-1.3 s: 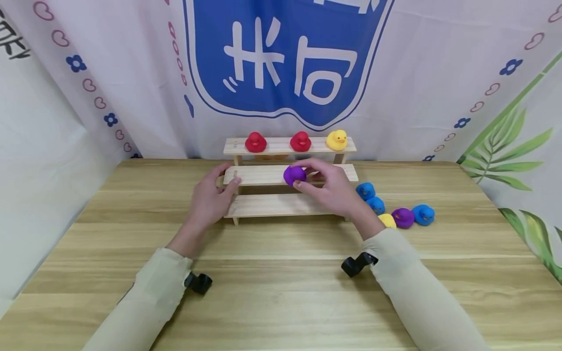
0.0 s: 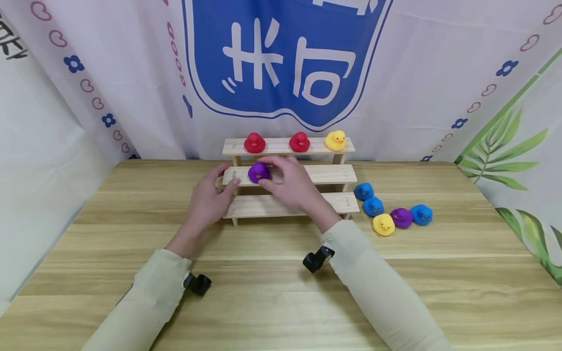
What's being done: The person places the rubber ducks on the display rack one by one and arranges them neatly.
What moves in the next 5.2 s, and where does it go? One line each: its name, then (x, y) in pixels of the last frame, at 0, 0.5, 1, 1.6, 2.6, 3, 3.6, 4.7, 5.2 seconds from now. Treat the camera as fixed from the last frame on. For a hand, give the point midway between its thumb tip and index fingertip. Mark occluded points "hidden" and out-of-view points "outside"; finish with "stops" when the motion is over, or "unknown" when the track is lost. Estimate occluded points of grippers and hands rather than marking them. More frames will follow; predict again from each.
blue rubber duck: (364, 191) (364, 191) (364, 191) (364, 191) (364, 192) (364, 190) (363, 190) (363, 165) (342, 167)
right hand: (251, 171) (275, 175) (307, 177) (339, 174) (352, 184) (353, 187) (352, 188) (354, 163) (334, 164)

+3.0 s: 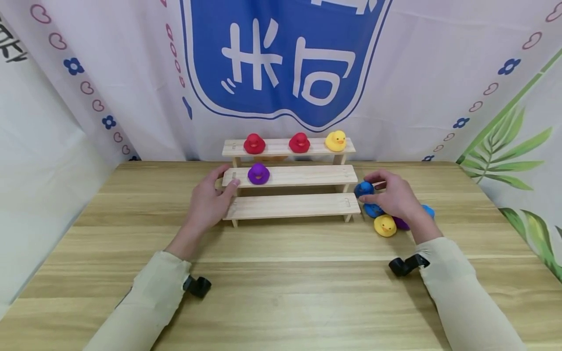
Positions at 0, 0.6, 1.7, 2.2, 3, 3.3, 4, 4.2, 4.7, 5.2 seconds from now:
blue rubber duck: (364, 191) (364, 191) (364, 165) (342, 167) (308, 173) (304, 172) stops
right hand: (354, 188) (353, 189) (354, 163) (334, 164) (301, 172) (297, 171) (298, 170) (300, 171) (312, 173) (341, 176)

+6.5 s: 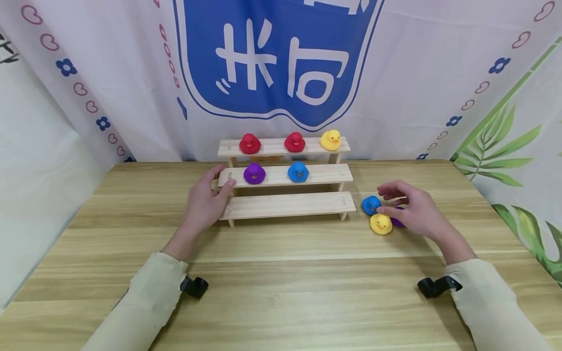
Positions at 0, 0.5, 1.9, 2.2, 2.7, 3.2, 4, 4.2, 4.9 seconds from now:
blue rubber duck: (371, 206) (369, 205) (364, 185) (363, 180) (355, 175) (338, 173) stops
right hand: (369, 198) (361, 202) (353, 184) (353, 179) (345, 174) (331, 172) (327, 170) (328, 169) (361, 177)

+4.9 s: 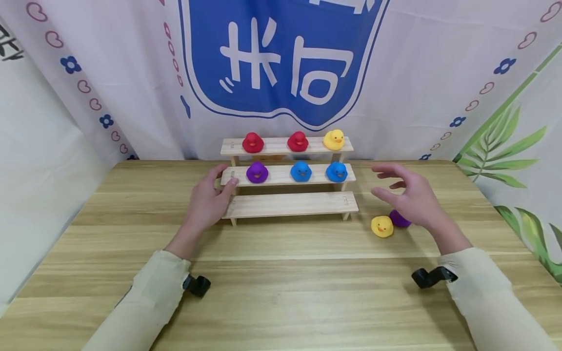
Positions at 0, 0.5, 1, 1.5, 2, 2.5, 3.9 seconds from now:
blue rubber duck: (420, 213) (420, 213) (420, 213) (421, 215) (421, 210) (405, 197) (304, 209)
right hand: (364, 178) (388, 189) (404, 203) (407, 212) (408, 208) (394, 195) (294, 209)

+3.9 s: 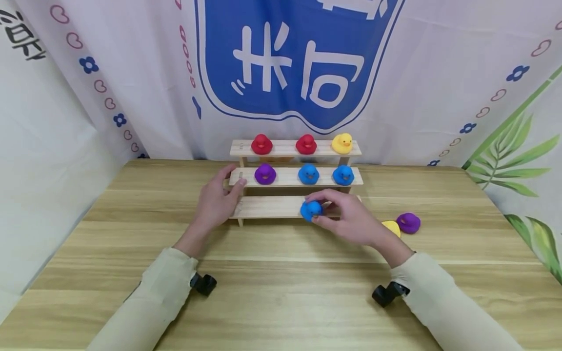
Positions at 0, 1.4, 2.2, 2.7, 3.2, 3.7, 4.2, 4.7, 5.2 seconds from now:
blue rubber duck: (312, 211) (260, 206) stops
right hand: (302, 211) (251, 205) (262, 205) (295, 202) (330, 203) (362, 203) (375, 218) (375, 230) (375, 224)

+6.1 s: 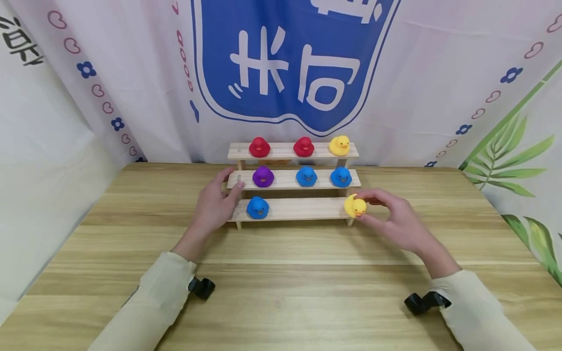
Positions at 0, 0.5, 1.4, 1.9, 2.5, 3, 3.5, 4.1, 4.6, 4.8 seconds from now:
yellow rubber duck: (356, 206) (333, 206) (310, 207) stops
purple rubber duck: (406, 223) (406, 223) (406, 223) (406, 223) (406, 223) (406, 223) (406, 223) (406, 225) (392, 216) (383, 209)
right hand: (346, 207) (326, 208) (303, 206) (317, 207) (346, 209) (373, 211) (390, 220) (389, 222) (377, 215) (370, 207)

